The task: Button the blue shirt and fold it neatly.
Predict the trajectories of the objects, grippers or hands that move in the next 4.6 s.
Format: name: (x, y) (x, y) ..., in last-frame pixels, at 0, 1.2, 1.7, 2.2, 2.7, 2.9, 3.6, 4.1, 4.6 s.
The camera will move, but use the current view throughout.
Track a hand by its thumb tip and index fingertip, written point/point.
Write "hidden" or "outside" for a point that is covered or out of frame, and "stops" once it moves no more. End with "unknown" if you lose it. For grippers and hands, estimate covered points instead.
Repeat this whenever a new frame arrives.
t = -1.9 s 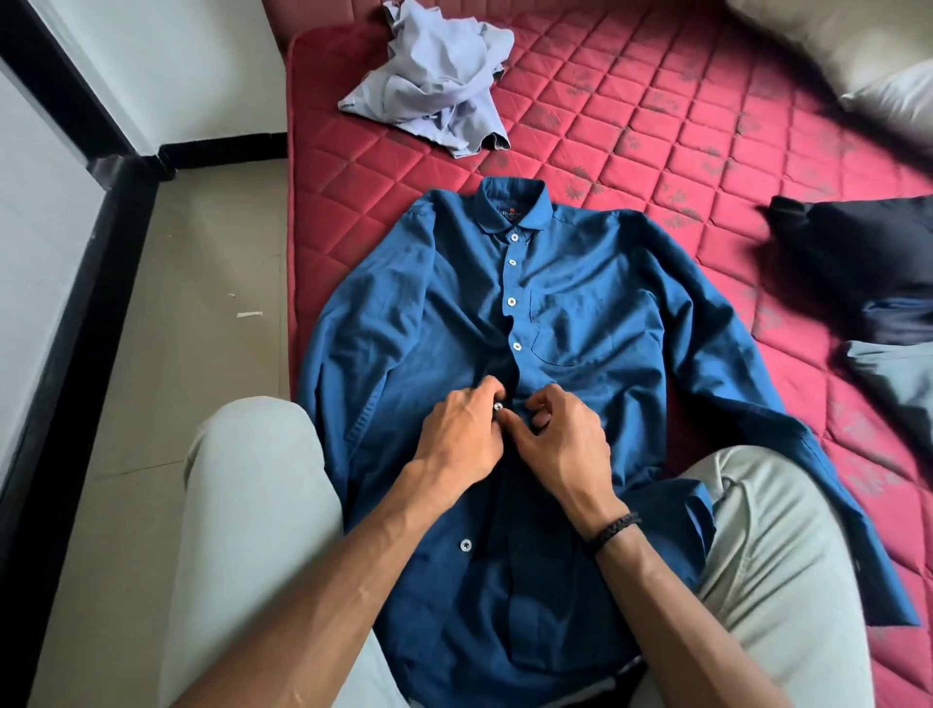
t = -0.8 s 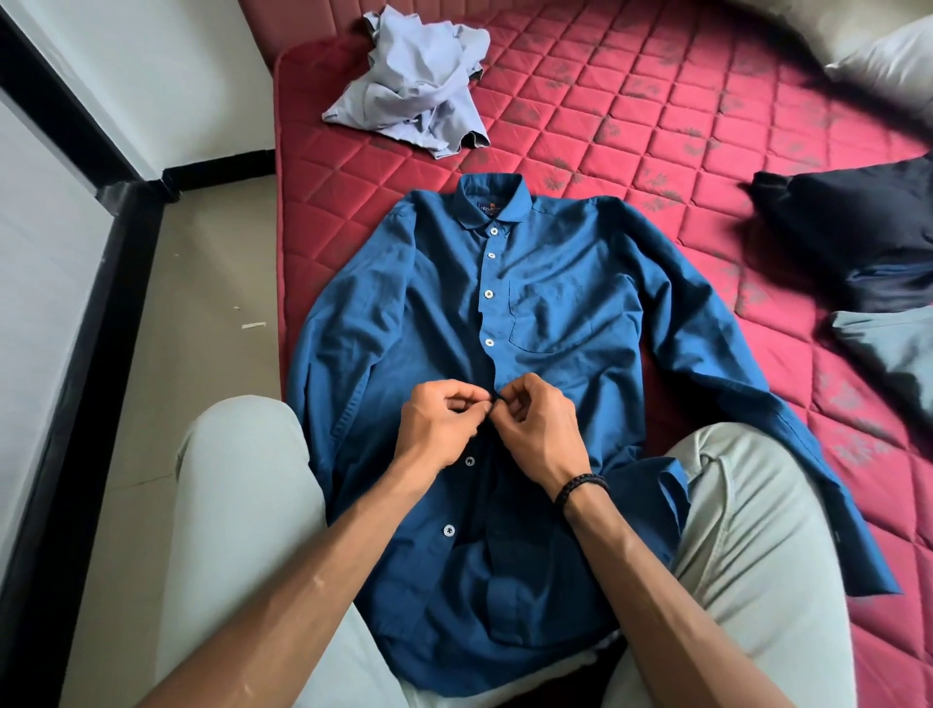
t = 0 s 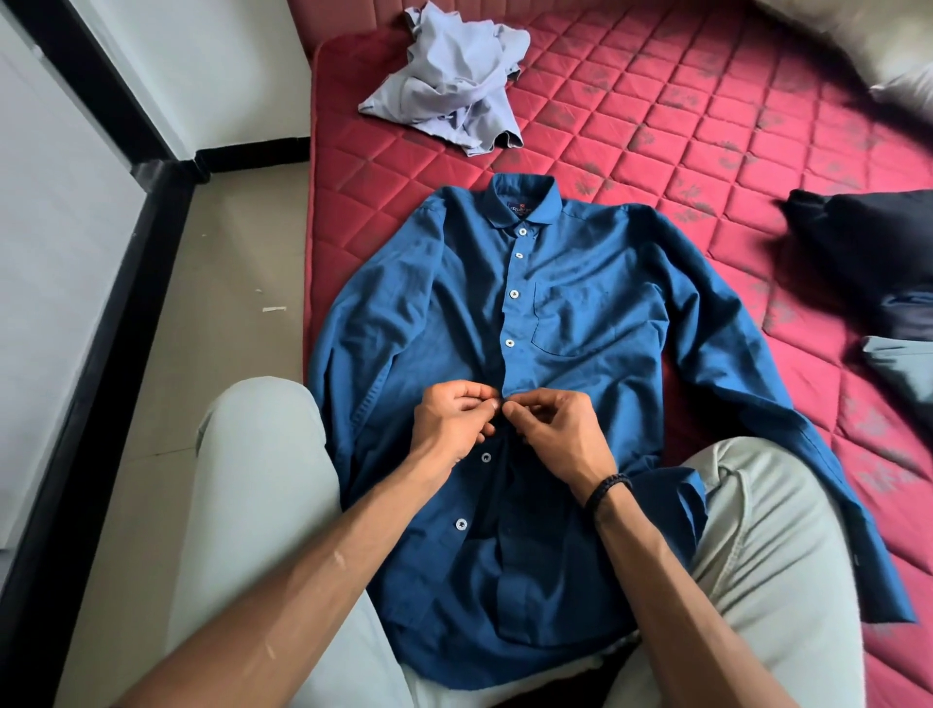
blue button-up shirt: (513, 369) (514, 375) (511, 375) (508, 391) (508, 396) stops
left hand: (494, 403)/(494, 399) (495, 397)/(491, 372) (498, 396)/(488, 359) (487, 460)/(489, 448) (495, 457)/(492, 454) (494, 460)/(495, 453) (490, 461)/(492, 455) (486, 454)/(486, 449) (495, 443)/(485, 444)
right hand: (507, 405)/(508, 410) (508, 403)/(512, 412) (513, 392)/(516, 408) (502, 464)/(519, 460) (513, 450)/(516, 458) (504, 467)/(509, 465) (496, 463)/(513, 473) (505, 449)/(501, 464) (485, 460)/(501, 465)

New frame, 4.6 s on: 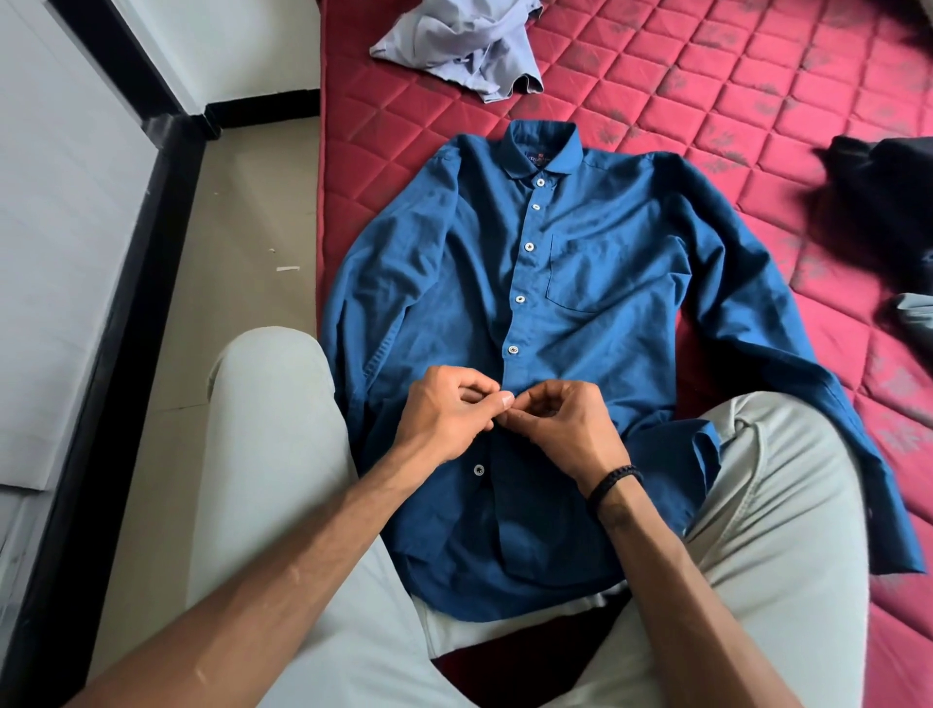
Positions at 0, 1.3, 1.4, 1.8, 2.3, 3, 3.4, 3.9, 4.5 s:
left hand: (508, 394)/(498, 395) (482, 467)/(482, 463) (485, 462)/(480, 459) (490, 455)/(489, 448) (488, 450)/(486, 444) (488, 457)/(489, 450) (489, 454)/(487, 448) (488, 455)/(482, 448) (487, 445)/(483, 444)
right hand: (498, 410)/(513, 416) (512, 473)/(512, 473) (509, 465)/(517, 470) (500, 454)/(505, 462) (504, 456)/(506, 456) (489, 453)/(495, 466) (499, 450)/(501, 460) (501, 448)/(496, 456) (482, 466)/(502, 467)

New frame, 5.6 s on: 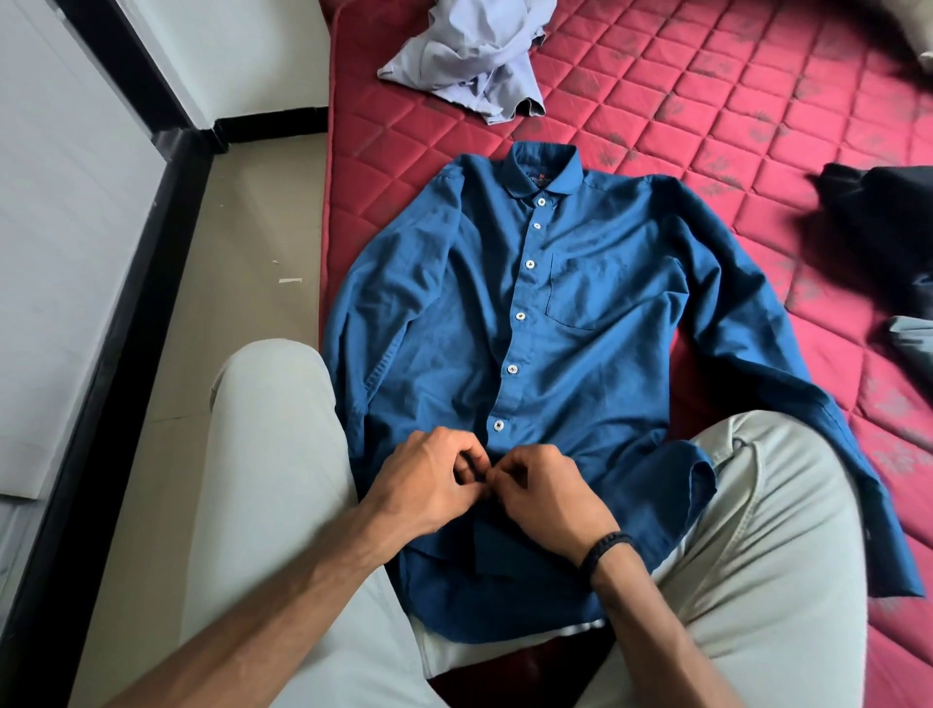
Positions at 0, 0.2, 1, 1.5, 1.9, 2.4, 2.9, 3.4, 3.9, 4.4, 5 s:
blue button-up shirt: (516, 368) (517, 368) (530, 343) (559, 185) outside hidden outside (755, 0) hidden outside (597, 230)
left hand: (491, 493)/(485, 477) (482, 486)/(483, 474) (488, 182)/(476, 166) outside unknown
right hand: (498, 474)/(495, 486) (492, 473)/(501, 488) (646, 186)/(649, 189) outside unknown

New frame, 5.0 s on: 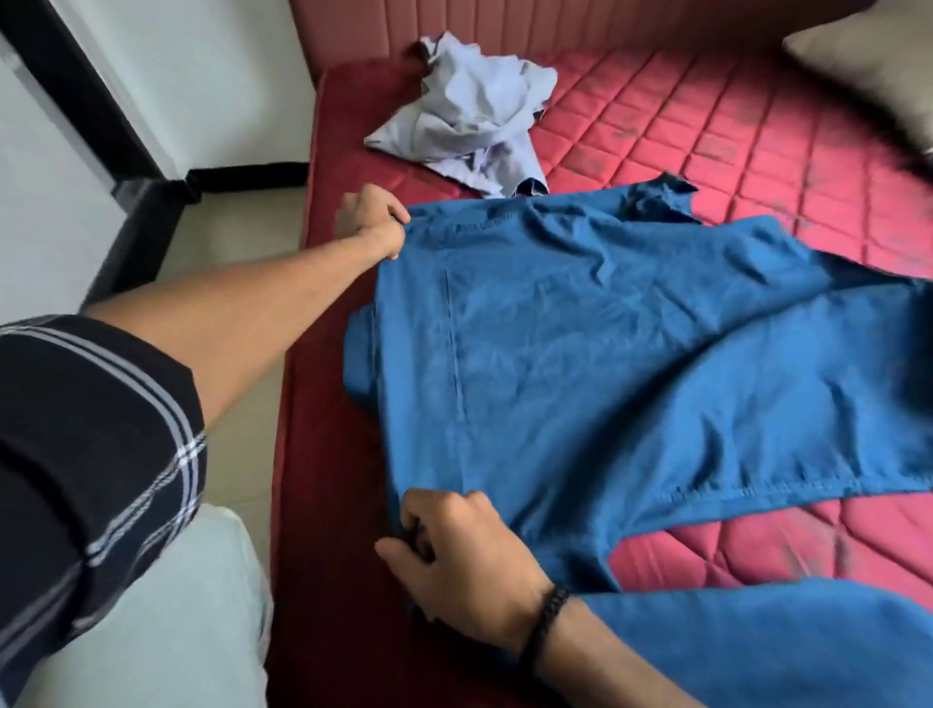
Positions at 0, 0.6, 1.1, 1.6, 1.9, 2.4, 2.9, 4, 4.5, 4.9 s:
blue button-up shirt: (627, 358) (557, 374) (575, 407) (594, 460) (595, 430) (583, 429) (588, 462) (594, 399) (589, 411) (571, 374)
left hand: (381, 246)/(401, 229) (391, 317)/(384, 287) outside/(571, 635) (548, 679)/(559, 668) (559, 636)/(563, 647) (557, 618)/(561, 604) outside (660, 604)/(641, 566) (653, 533)/(620, 530) (447, 312)/(422, 290)
right hand: (371, 540)/(408, 539) (336, 573)/(344, 552) (746, 647)/(780, 628) outside outside/(877, 622) outside outside outside (816, 492)/(836, 455) (758, 353)/(770, 341)

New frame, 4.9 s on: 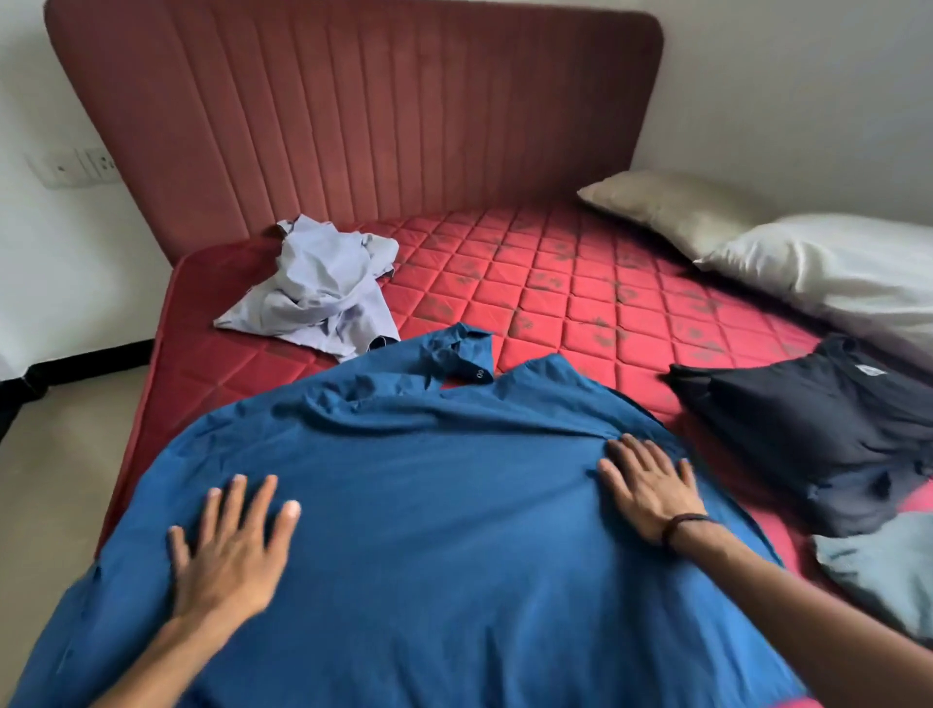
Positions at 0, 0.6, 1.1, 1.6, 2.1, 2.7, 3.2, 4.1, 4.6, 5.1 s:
blue button-up shirt: (437, 533) (413, 518) (425, 503) (428, 496) (428, 551) (418, 605) (420, 595) (402, 514) (396, 486) (403, 487)
left hand: (287, 503)/(267, 477) (203, 411)/(193, 427) (331, 473)/(330, 434) (344, 526)/(322, 470) outside/(232, 661) outside outside unknown
right hand: (604, 466)/(615, 449) (543, 352)/(537, 353) (448, 422)/(444, 395) (491, 463)/(495, 419) (557, 572)/(581, 522) outside/(647, 675) (765, 669)/(737, 643) unknown

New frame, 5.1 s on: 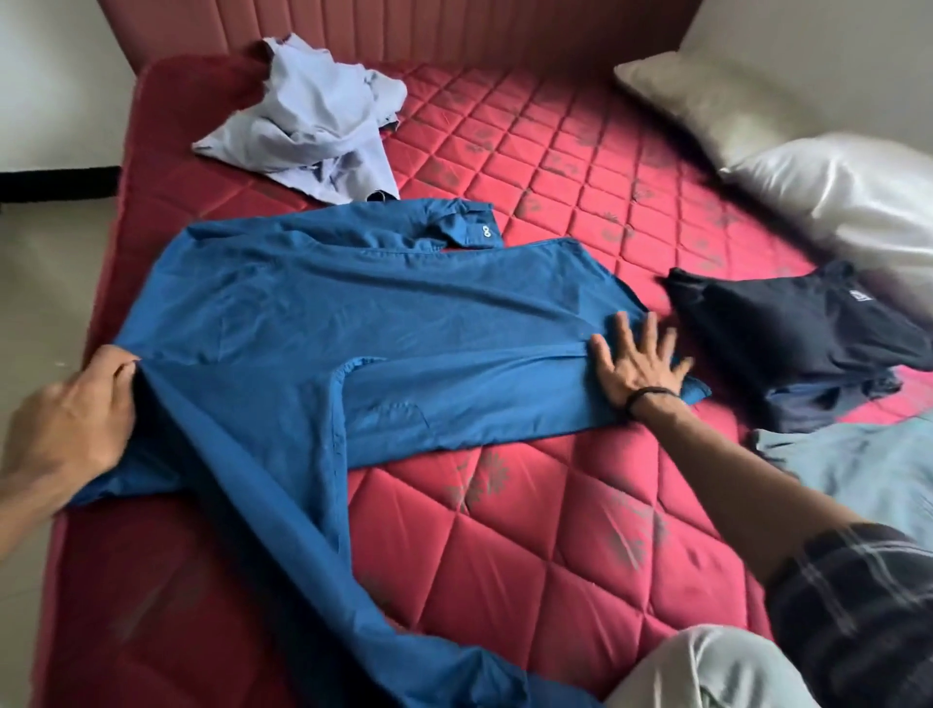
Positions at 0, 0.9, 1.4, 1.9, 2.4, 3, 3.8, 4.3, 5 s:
blue button-up shirt: (394, 343) (311, 442) (366, 384) (392, 342) (393, 342) (397, 346) (398, 441) (408, 431) hidden
left hand: (133, 368)/(120, 370) (168, 460)/(157, 456) (159, 376)/(165, 377) (372, 479)/(379, 433) (325, 430)/(324, 427) (286, 477)/(326, 425) (179, 621)/(216, 515) (216, 304)/(195, 308) unknown

